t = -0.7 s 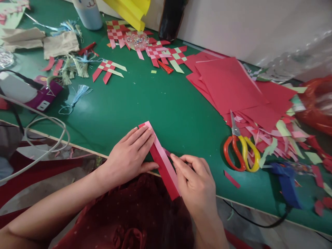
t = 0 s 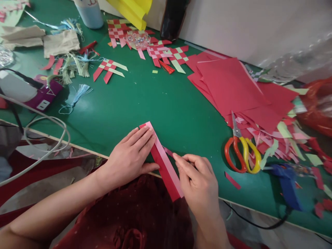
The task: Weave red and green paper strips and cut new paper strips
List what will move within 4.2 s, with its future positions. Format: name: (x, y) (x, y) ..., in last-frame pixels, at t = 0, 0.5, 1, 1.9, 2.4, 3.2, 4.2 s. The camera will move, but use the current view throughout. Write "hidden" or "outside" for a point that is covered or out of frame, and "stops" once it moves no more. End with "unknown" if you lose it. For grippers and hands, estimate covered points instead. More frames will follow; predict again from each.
folded red and pink paper strip: (162, 162) (162, 162) (162, 162) (164, 169) (164, 170) (164, 168) (163, 167)

